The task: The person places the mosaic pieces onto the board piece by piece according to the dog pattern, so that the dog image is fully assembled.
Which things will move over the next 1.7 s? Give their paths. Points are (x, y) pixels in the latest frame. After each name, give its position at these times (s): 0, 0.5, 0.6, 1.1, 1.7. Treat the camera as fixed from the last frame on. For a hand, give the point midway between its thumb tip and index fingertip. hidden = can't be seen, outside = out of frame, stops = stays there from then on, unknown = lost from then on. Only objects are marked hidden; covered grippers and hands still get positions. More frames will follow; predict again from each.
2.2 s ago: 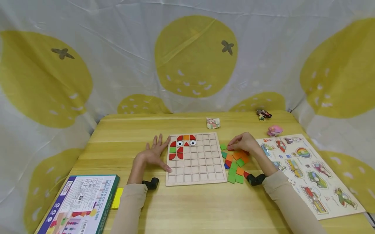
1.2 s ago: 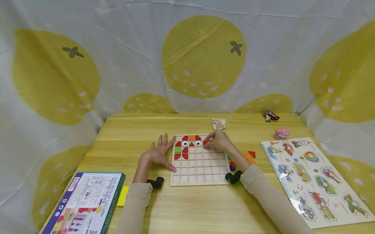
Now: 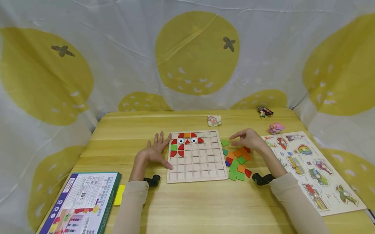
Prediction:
red quarter-circle tile: (247, 150) (246, 148) (245, 146) (239, 142) (236, 137)

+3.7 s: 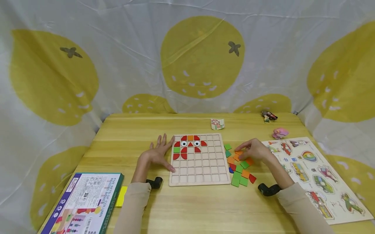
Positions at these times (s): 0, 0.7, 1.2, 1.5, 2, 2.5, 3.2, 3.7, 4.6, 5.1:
green square tile: (228, 147) (228, 147) (227, 144) (207, 147) (205, 149) stops
red quarter-circle tile: (233, 166) (233, 166) (233, 166) (233, 166) (233, 166) (233, 166) (234, 161) (233, 161) (233, 161) (218, 155)
right hand: (234, 155) (230, 153) (223, 145) (205, 148) (200, 150) (224, 151) (230, 164) (232, 163) (231, 163) (215, 158)

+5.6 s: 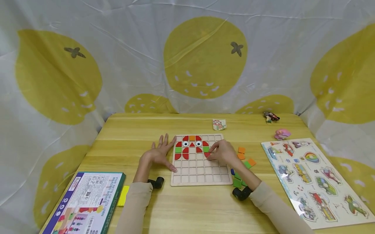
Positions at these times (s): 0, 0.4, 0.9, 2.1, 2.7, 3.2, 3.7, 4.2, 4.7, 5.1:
red quarter-circle tile: hidden hidden hidden (251, 177) (251, 166) (248, 164) (217, 155) (201, 157) stops
right hand: (204, 157) (205, 156) (212, 155) (249, 178) (248, 168) (244, 165) (213, 157) (197, 157) stops

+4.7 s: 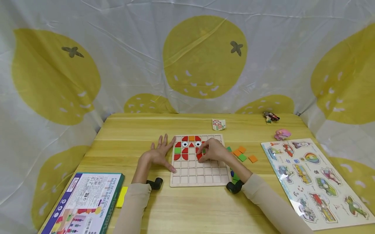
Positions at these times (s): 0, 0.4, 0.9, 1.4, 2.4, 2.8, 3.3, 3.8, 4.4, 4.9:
orange square tile: (241, 150) (241, 150) (241, 150) (241, 150) (240, 144) (198, 154) (192, 156) stops
right hand: (194, 159) (194, 159) (195, 154) (236, 149) (236, 147) (196, 155) (189, 158) (198, 151) (240, 158) (239, 157)

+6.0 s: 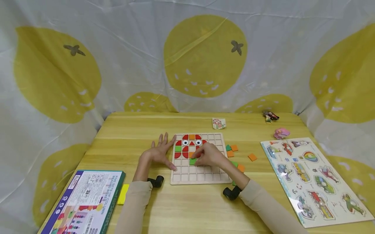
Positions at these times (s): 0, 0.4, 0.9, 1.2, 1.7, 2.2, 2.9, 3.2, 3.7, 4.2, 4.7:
green square tile: hidden hidden (233, 164) (234, 159) (231, 156) (194, 169) stops
green square tile: (237, 182) (237, 182) (237, 182) (237, 182) (237, 182) (237, 182) (237, 182) (237, 182) (237, 182) (237, 182) (239, 167)
right hand: (190, 163) (189, 161) (230, 163) (231, 161) (227, 159) (190, 171) (189, 170) (189, 171) (195, 166) (234, 179) (234, 169)

